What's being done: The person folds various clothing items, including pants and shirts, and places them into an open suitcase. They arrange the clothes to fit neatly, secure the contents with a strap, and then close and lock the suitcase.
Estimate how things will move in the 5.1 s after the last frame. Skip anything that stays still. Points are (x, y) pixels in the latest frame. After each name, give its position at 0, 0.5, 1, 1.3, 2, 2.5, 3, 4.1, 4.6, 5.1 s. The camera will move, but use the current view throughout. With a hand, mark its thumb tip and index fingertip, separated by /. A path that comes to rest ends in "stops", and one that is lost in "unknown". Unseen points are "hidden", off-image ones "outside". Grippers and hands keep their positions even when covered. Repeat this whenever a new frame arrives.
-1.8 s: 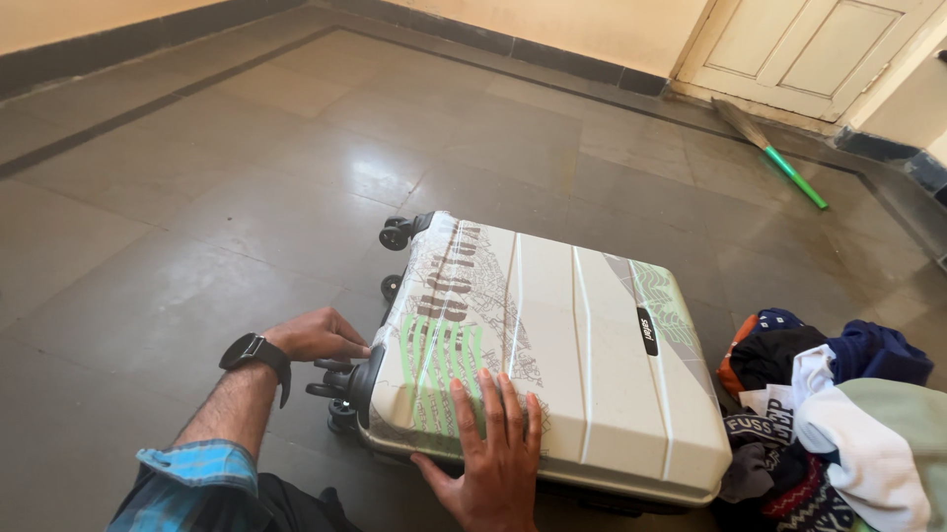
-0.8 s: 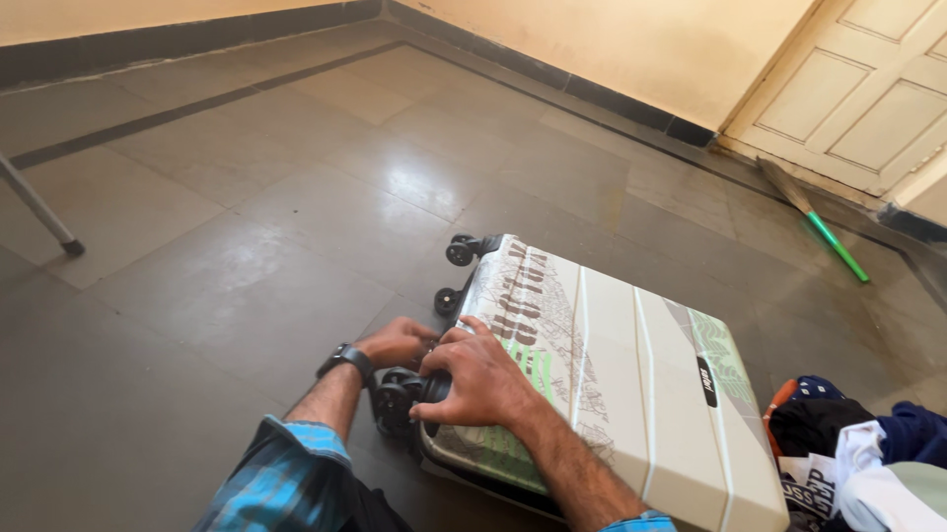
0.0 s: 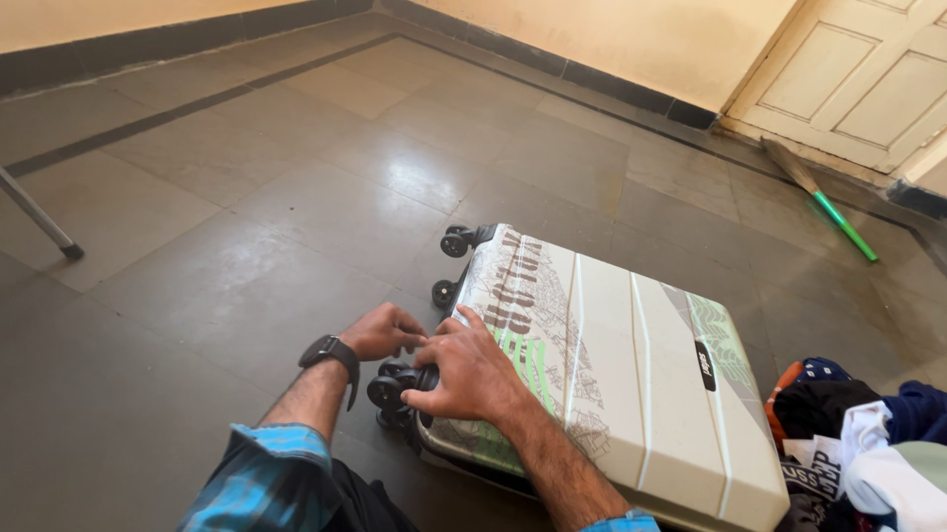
left hand: (423, 342)/(426, 342) (432, 321)/(432, 314) (435, 322)/(433, 322) (432, 317)/(430, 313) (441, 291)/(440, 288) (440, 294)/(428, 307) (445, 280)/(431, 282) (457, 260)/(442, 261) (457, 265)/(447, 263) (443, 285)/(445, 296)
right hand: (412, 398)/(423, 371) (396, 415)/(413, 366) (406, 410)/(421, 380) (409, 407)/(417, 379) (401, 399)/(416, 379) (392, 385)/(408, 373) (400, 374)/(412, 377) (405, 367)/(414, 376) (405, 363)/(415, 377) (407, 357)/(419, 365)

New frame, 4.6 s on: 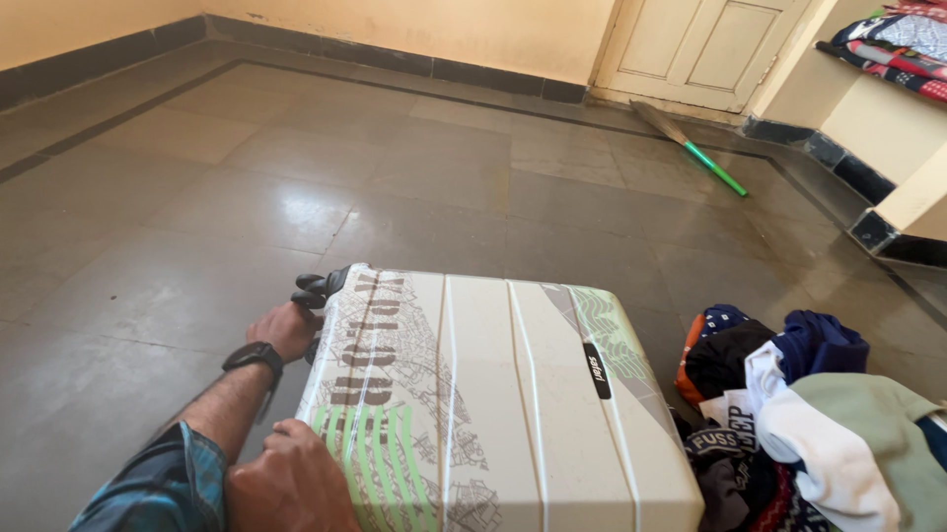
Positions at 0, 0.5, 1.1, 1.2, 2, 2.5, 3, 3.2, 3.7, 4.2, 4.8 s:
cream hard-shell suitcase with green print: (491, 406) (486, 407) (488, 419) (484, 425) (482, 443) (473, 423) (476, 429) (476, 429) (477, 430) (484, 427) (481, 434)
gray-blue underwear with lettered waistband: (721, 498) (721, 498) (721, 498) (721, 498) (721, 498) (689, 504) outside outside outside outside outside
left hand: (322, 320)/(313, 320) (311, 348)/(319, 359) (292, 403)/(300, 415) (287, 404)/(292, 424) (324, 439)/(297, 443) (303, 428)/(280, 434) (309, 428)/(281, 431) (310, 430)/(282, 432) (314, 426)/(284, 428) (309, 429)/(294, 442) (306, 436)/(287, 468)
right hand: (238, 487)/(258, 499) (220, 491)/(245, 493) outside/(440, 435) (489, 526)/(504, 421) (659, 456)/(651, 431) (654, 461)/(685, 423) (653, 498)/(665, 489) (657, 504)/(662, 491) outside (871, 506)/(917, 489) (634, 442)/(658, 403)

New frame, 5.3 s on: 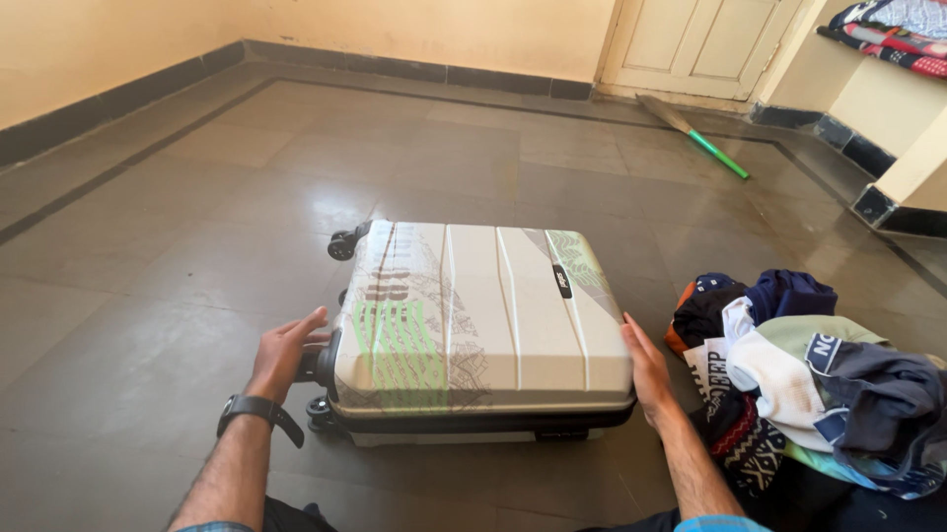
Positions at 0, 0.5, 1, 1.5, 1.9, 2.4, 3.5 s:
left hand: (321, 311)/(324, 324) (394, 355)/(364, 307) (376, 330)/(350, 296) (356, 318)/(338, 306) (346, 315)/(341, 313) (329, 318)/(327, 325) (307, 321)/(312, 333)
right hand: (626, 328)/(627, 315) (598, 345)/(618, 314) (620, 334)/(625, 314) (649, 329)/(630, 323) (629, 334)/(632, 321) (625, 336)/(633, 321) (639, 348)/(610, 350)

